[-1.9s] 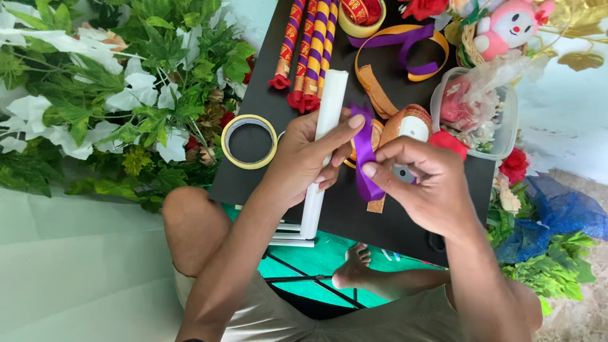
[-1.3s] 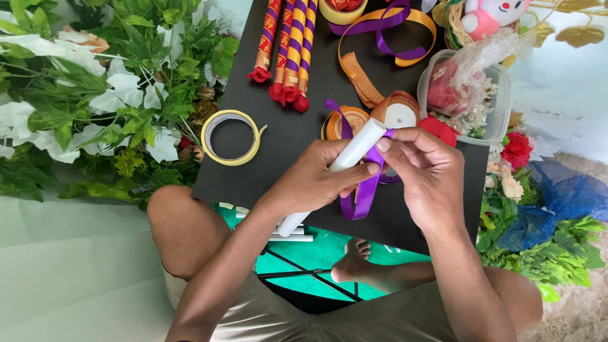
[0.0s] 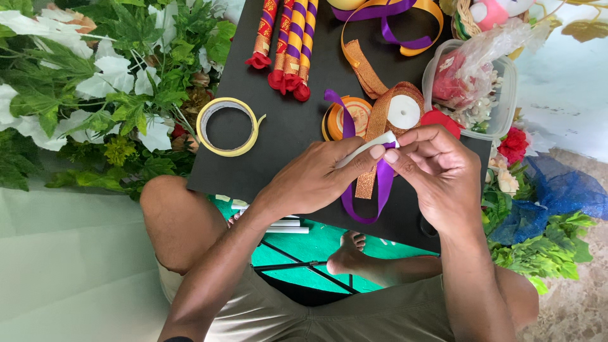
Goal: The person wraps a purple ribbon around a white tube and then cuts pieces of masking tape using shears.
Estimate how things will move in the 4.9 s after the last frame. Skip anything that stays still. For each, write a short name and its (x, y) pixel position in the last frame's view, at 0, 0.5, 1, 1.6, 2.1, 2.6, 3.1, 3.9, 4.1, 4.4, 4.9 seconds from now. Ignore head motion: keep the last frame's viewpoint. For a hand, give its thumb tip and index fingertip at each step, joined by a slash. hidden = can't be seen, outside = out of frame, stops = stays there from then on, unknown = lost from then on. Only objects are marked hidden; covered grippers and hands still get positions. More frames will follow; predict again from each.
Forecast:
white tube: (338, 168) (335, 162) (315, 146) (245, 125) (254, 127) (286, 176) (305, 184) stops
purple ribbon strip: (383, 185) (379, 189) (354, 186) (279, 152) (274, 149) (331, 144) (341, 146) stops
small piece of masking tape: (239, 202) (239, 202) hidden hidden hidden (367, 186) (373, 173) (370, 171) (371, 170) (370, 167) (365, 165)
left hand: (383, 142)/(372, 173) (374, 148)/(353, 175) (352, 132)/(330, 159) (267, 105)/(261, 138) (283, 108)/(270, 139) (343, 169)/(330, 179) (363, 184)/(331, 199) (368, 180)/(333, 202) (366, 183)/(332, 200) (364, 180)/(341, 198) (360, 175)/(335, 190)
right hand: (386, 156)/(398, 144) (386, 156)/(397, 146) (401, 162)/(419, 153) (252, 208)/(249, 211) (246, 212)/(245, 221) (387, 185)/(391, 183) (380, 184)/(382, 180) (375, 183)/(380, 178) (374, 185)/(380, 179) (374, 182)/(381, 161) (371, 181)/(362, 161)

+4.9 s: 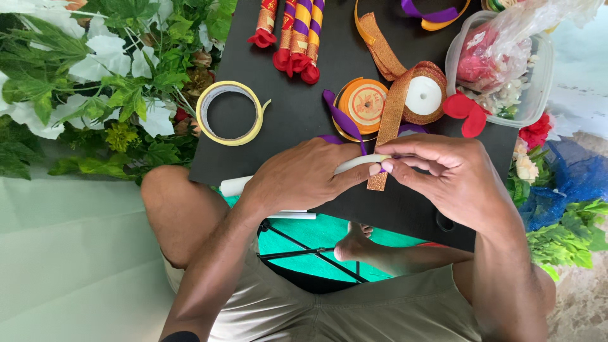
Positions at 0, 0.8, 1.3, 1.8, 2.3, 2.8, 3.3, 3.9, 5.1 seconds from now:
white tube: (315, 174) (315, 178) (317, 173) (348, 157) (350, 172) (351, 176) (351, 182) (365, 181) (360, 174)
purple ribbon strip: (351, 131) (346, 136) (345, 133) (395, 149) (397, 151) (395, 145) (394, 146) (402, 146) (394, 138)
small piece of masking tape: (384, 158) (398, 161) (400, 151) (401, 127) (396, 109) hidden hidden hidden hidden
left hand: (377, 167)/(348, 181) (383, 176)/(369, 155) (385, 171)/(363, 155) (390, 140)/(359, 164) (386, 115)/(373, 165) (383, 110)/(371, 166) (381, 114)/(368, 174) (392, 119)/(394, 182) (379, 113)/(371, 167)
right hand: (388, 172)/(379, 150) (403, 150)/(389, 152) (397, 161)/(384, 136) (399, 157)/(391, 144) (393, 151)/(399, 163) (395, 146)/(393, 161) (393, 149)/(391, 159) (401, 146)/(391, 144) (396, 141)/(394, 157)

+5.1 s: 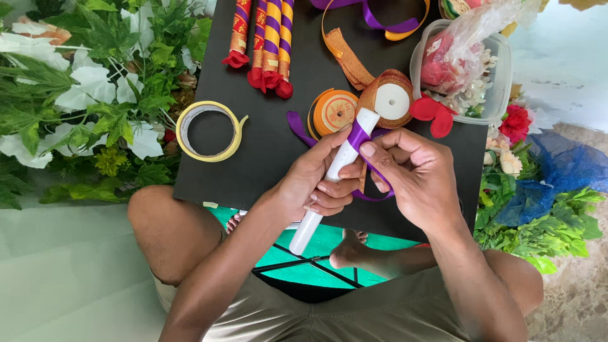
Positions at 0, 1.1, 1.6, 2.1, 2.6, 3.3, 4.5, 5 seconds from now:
white tube: (333, 181) (345, 176) (338, 172) (337, 172) (337, 175) (335, 177) (336, 162) (337, 167)
purple ribbon strip: (362, 144) (371, 154) (362, 143) (360, 144) stops
small piece of masking tape: hidden (381, 119) (369, 109) (369, 108) (368, 109) (367, 112) (365, 96) (366, 98)
left hand: (345, 122)/(344, 173) (360, 135)/(364, 178) (344, 118)/(352, 168) (345, 117)/(351, 165) (344, 117)/(349, 169) (342, 119)/(343, 171) stops
right hand: (365, 146)/(364, 161) (371, 143)/(365, 142) (360, 145)/(357, 155) (360, 145)/(356, 157) (358, 147)/(356, 157) (354, 150)/(357, 157) (353, 150)/(350, 159) (359, 150)/(355, 161)

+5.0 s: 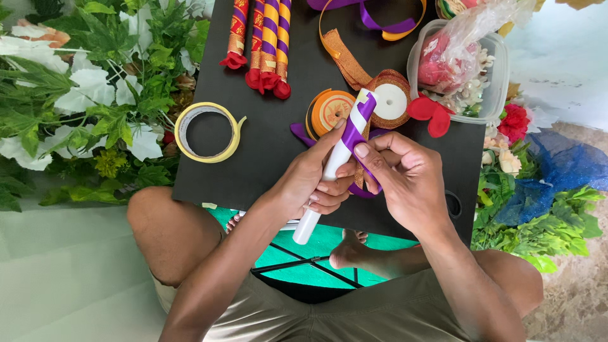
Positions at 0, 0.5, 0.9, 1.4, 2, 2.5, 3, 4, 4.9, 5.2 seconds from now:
white tube: (334, 166) (336, 170) (336, 174) (347, 165) (339, 156) (339, 161) (341, 162) (355, 155) (349, 153) (349, 154)
purple ribbon strip: (354, 141) (354, 144) (354, 147) (365, 139) (356, 138) (356, 138) (355, 142) (367, 135) (362, 138) (362, 138)
left hand: (336, 115)/(339, 172) (337, 119)/(336, 176) (340, 125)/(334, 180) (354, 134)/(361, 174) (342, 117)/(347, 166) (341, 118)/(347, 169) (342, 119)/(344, 172) (359, 134)/(364, 179) (349, 124)/(351, 173) (347, 126)/(350, 175)
right hand: (357, 149)/(352, 160) (355, 152)/(353, 162) (354, 155)/(347, 156) (361, 146)/(355, 146) (359, 144)/(353, 156) (363, 146)/(358, 158) (361, 150)/(357, 161) (366, 144)/(361, 141) (364, 145)/(360, 156) (364, 147)/(362, 159)

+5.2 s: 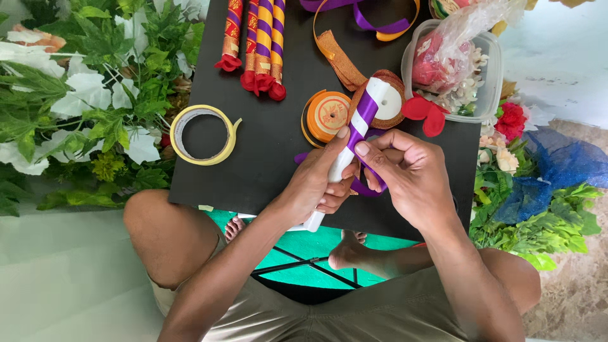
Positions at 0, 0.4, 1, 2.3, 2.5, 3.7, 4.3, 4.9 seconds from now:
white tube: (344, 155) (346, 159) (356, 151) (345, 149) (345, 149) (347, 148) (345, 149) (347, 152)
left hand: (341, 127)/(346, 176) (340, 126)/(342, 179) (352, 135)/(362, 182) (339, 123)/(343, 175) (341, 123)/(344, 175) (344, 124)/(346, 176) (343, 122)/(344, 176) (338, 123)/(340, 180)

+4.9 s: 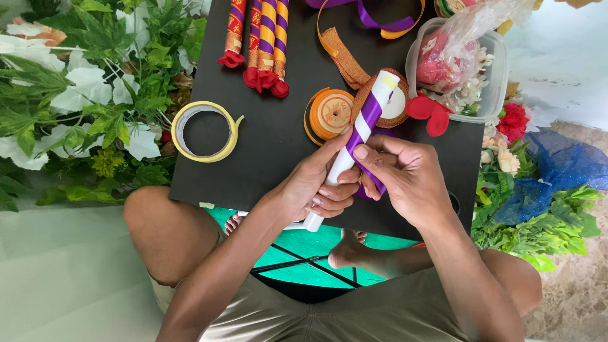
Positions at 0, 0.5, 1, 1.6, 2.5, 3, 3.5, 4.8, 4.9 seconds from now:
white tube: (350, 151) (363, 142) (351, 136) (352, 140) (361, 140) (359, 136) (352, 130) (360, 134) (366, 131)
purple ribbon strip: (356, 143) (367, 129) (356, 133) (357, 137) (362, 138) (362, 131) (355, 134) (358, 141) (362, 137)
small piece of masking tape: (391, 82) (405, 75) (384, 62) (389, 64) (396, 68) (389, 64) hidden hidden hidden
left hand: (341, 121)/(342, 179) (356, 132)/(356, 176) (344, 119)/(345, 172) (341, 119)/(341, 176) (350, 126)/(365, 178) (352, 130)/(355, 175) (341, 118)/(346, 169) (342, 126)/(356, 181) (347, 124)/(365, 172)
right hand: (356, 150)/(349, 154) (365, 141)/(359, 142) (362, 144)/(358, 154) (361, 146)/(358, 161) (362, 147)/(355, 144) (362, 144)/(357, 143) (356, 144)/(350, 156) (357, 147)/(350, 147) (364, 144)/(357, 143)

